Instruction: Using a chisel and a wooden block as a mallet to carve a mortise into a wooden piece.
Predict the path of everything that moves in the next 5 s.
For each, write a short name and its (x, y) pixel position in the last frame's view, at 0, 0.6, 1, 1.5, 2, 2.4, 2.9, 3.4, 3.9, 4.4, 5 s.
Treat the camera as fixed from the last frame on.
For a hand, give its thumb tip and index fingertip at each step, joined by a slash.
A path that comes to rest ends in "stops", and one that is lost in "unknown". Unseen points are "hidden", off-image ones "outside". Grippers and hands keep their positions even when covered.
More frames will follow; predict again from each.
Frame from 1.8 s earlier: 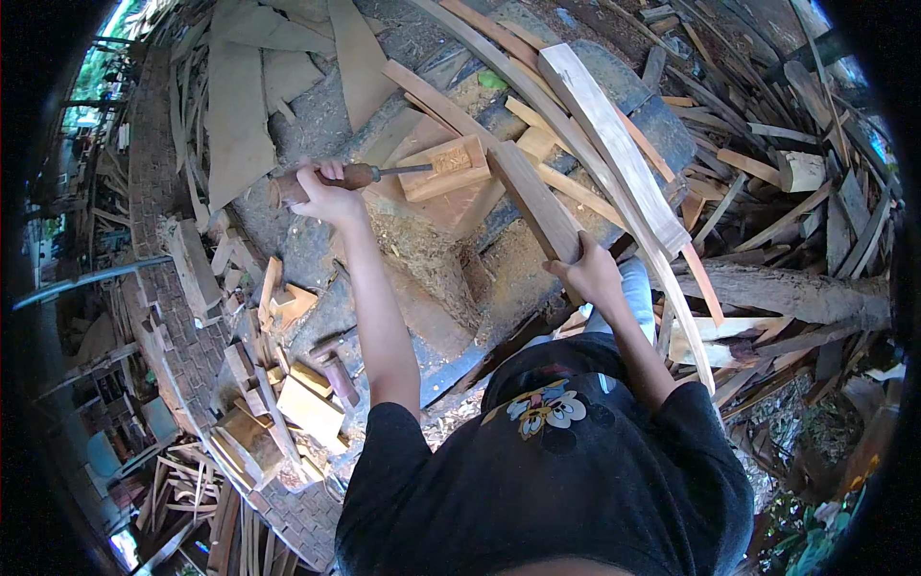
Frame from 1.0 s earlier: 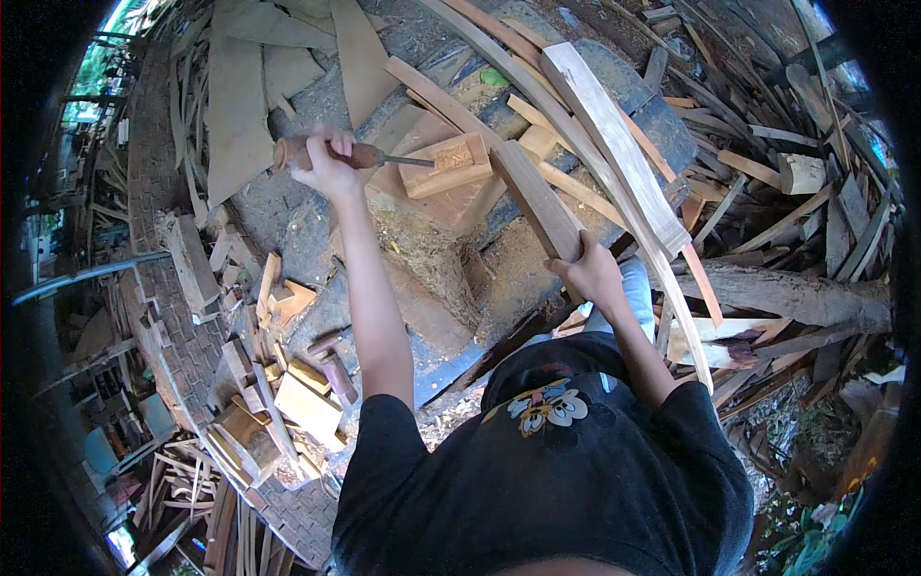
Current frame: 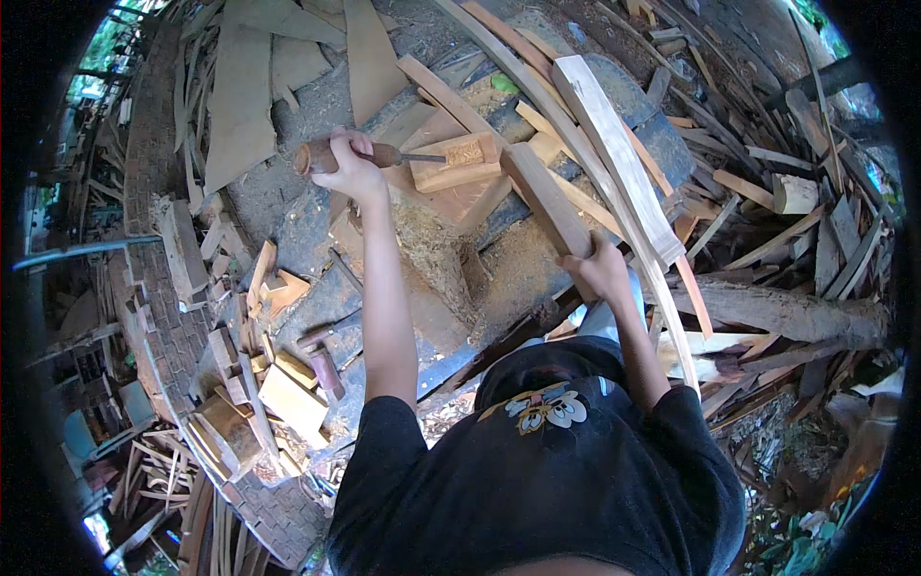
wooden-handled chisel: (371, 156) (379, 146) (380, 140) (375, 145) (373, 144) (370, 147) (381, 136) (385, 133) (386, 123) (390, 121) (394, 116)
long wooden mallet block: (551, 212) outside (381, 56) (365, 11) outside (384, 34) outside outside (412, 15) outside (503, 11)
left hand: (339, 128)/(339, 134) (364, 112)/(366, 123) (363, 104)/(367, 115) (360, 112)/(360, 117) (356, 114)/(360, 123) (355, 114)/(353, 121) (378, 105)/(378, 112) (380, 99)/(378, 106) (380, 95)/(378, 102) (390, 90)/(389, 99) (401, 87)/(401, 95)
right hand: (564, 261)/(585, 245) (630, 68)/(659, 26) (526, 8)/outside outside outside (526, 2)/outside outside outside (557, 17)/outside outside (521, 39)/(483, 40)

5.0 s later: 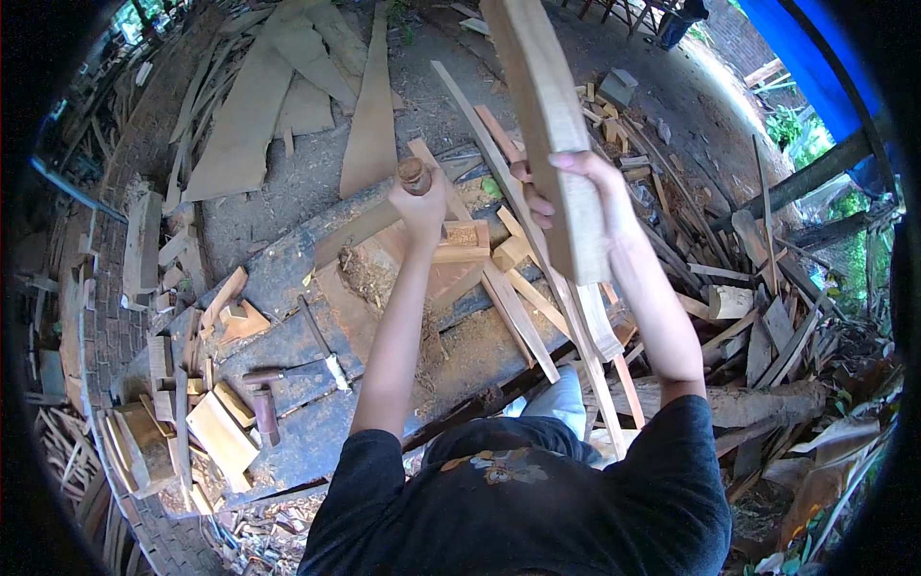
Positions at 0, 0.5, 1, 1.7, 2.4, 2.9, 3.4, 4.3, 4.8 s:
wooden-handled chisel: (420, 189) (423, 183) (421, 183) (427, 180) (435, 176) (437, 176) (451, 173) (383, 217) (360, 256)
long wooden mallet block: (550, 137) (665, 76) (571, 91) (595, 116) (604, 94) (622, 113) (610, 108) (494, 240) (483, 260)
left hand: (434, 166)/(432, 173) (440, 164)/(437, 167) (437, 157)/(433, 161) (445, 161)/(437, 155) (455, 160)/(450, 166) (458, 163)/(452, 165) (473, 160)/(466, 161) (350, 188)/(354, 199) (303, 262)/(311, 265)
right hand: (560, 161)/(525, 152) (589, 96)/(634, 63) (553, 122)/(587, 70) (602, 89)/(620, 34) (594, 115)/(610, 73) (620, 87)/(646, 60) (588, 120)/(605, 88) (483, 264)/(495, 246) (467, 292)/(479, 266)

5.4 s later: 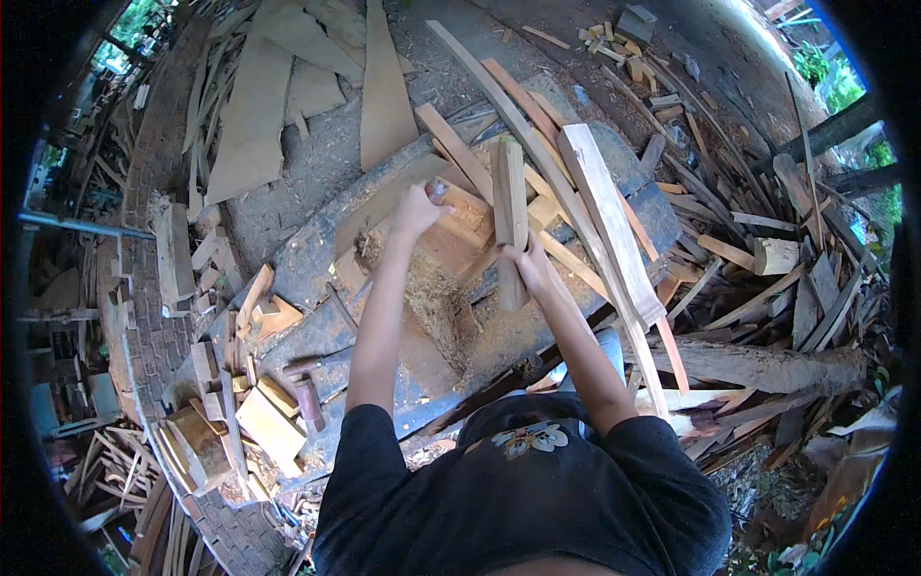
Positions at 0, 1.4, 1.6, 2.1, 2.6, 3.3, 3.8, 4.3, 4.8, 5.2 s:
wooden-handled chisel: (435, 192) (369, 205) (381, 199) (387, 186) (383, 182) (388, 178) (396, 163) (398, 155) (408, 161) (411, 157)
long wooden mallet block: (511, 217) (505, 233) (503, 238) (503, 237) (504, 226) (516, 201) (584, 220) (590, 313) (547, 55) (453, 63)
left hand: (451, 210)/(431, 189) (349, 171)/(352, 186) (364, 170)/(362, 187) (367, 157)/(367, 173) (353, 148)/(356, 159) (372, 143)/(374, 155) (394, 124)/(391, 136) (398, 115)/(399, 130) (410, 132)/(413, 146) (426, 133)/(422, 142)
right hand: (499, 251)/(511, 227) (490, 264)/(501, 243) (487, 265)/(499, 246) (488, 266)/(500, 247) (491, 252)/(502, 233) (507, 233)/(521, 211) (574, 280)/(589, 246) (569, 347)/(584, 315) (637, 94)/(614, 12) (524, 73)/(489, 25)

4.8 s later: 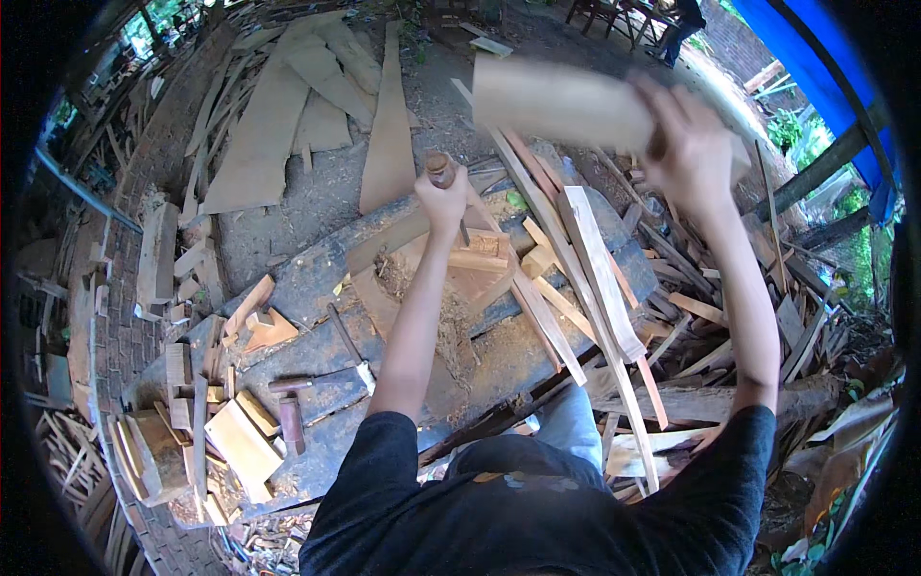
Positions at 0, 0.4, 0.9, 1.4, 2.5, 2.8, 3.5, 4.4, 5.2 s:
long wooden mallet block: (597, 112) (524, 107) (620, 147) (573, 136) (550, 104) (504, 150) (557, 131) (611, 40) (596, 118)
right hand: (649, 144)/(644, 90) (570, 125)/(558, 85) (607, 87)/(637, 50) (604, 65)/(646, 33) (571, 96)/(573, 41) (553, 153)/(543, 109) (564, 97)/(579, 53) (598, 98)/(623, 59) (583, 76)/(614, 35)

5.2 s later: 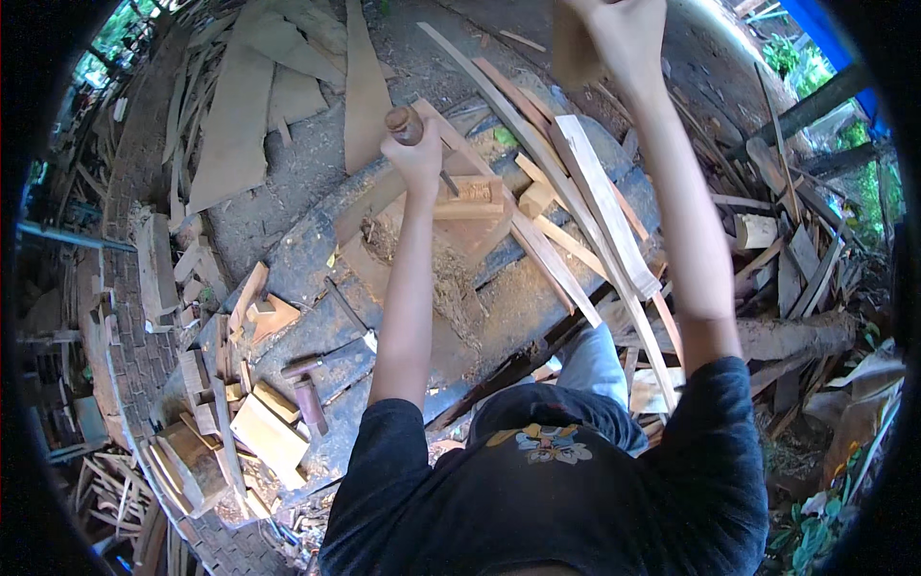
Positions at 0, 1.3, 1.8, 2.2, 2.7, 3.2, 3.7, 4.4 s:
wooden-handled chisel: (419, 144) (360, 220) (388, 180) (400, 166) (408, 158) (408, 158) (410, 156) (419, 158)
long wooden mallet block: (578, 43) (521, 253) (538, 289) stops
left hand: (420, 118)/(415, 124) (315, 227)/(328, 229) (342, 145)/(351, 162) (366, 126)/(371, 147) (387, 116)/(384, 135) (387, 115)/(383, 135) (391, 113)/(390, 135) (402, 116)/(402, 137)
right hand: outside (509, 276)/(529, 258) (533, 320)/(553, 289) stops

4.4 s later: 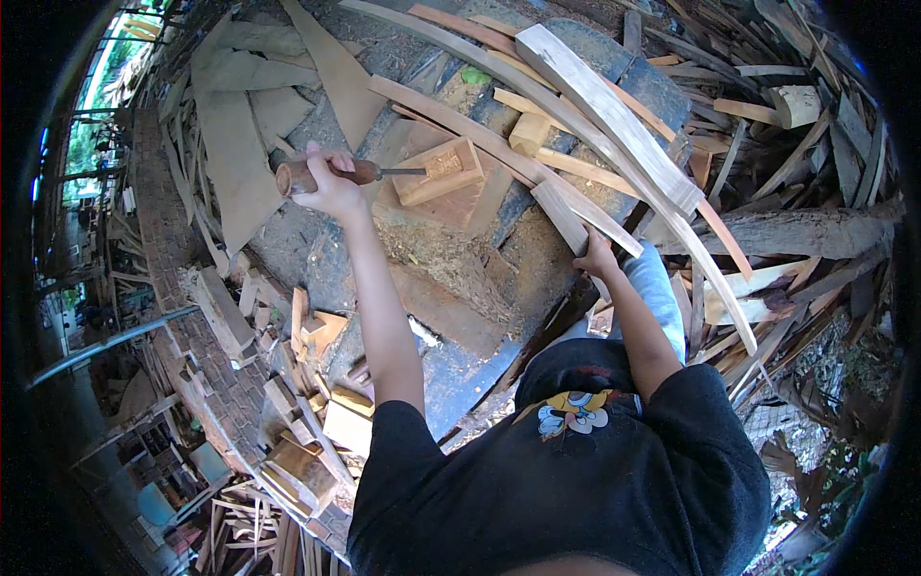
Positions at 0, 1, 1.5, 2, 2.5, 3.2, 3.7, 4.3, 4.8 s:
wooden-handled chisel: (350, 173) (347, 170) (344, 176) (358, 177) (350, 208) (344, 201) (344, 181) (342, 155) (355, 154)
long wooden mallet block: (566, 229) (559, 119) (284, 69) (299, 142) (515, 125) (530, 172) (548, 185) (387, 53) (329, 83)
left hand: (310, 145)/(322, 164) (313, 148)/(326, 160) (332, 147)/(331, 153) (334, 156)/(334, 163) (305, 215)/(312, 219) (292, 204)/(304, 209) (306, 162)/(307, 172) (322, 128)/(324, 134) (339, 119)/(345, 131)
right hand: (574, 264)/(584, 221) (558, 167)/(573, 132) (216, 47)/outside (351, 98)/(245, 85) (519, 158)/(523, 118) (527, 211)/(538, 177) (547, 221)/(563, 186) (487, 98)/(442, 27) (356, 16)/outside

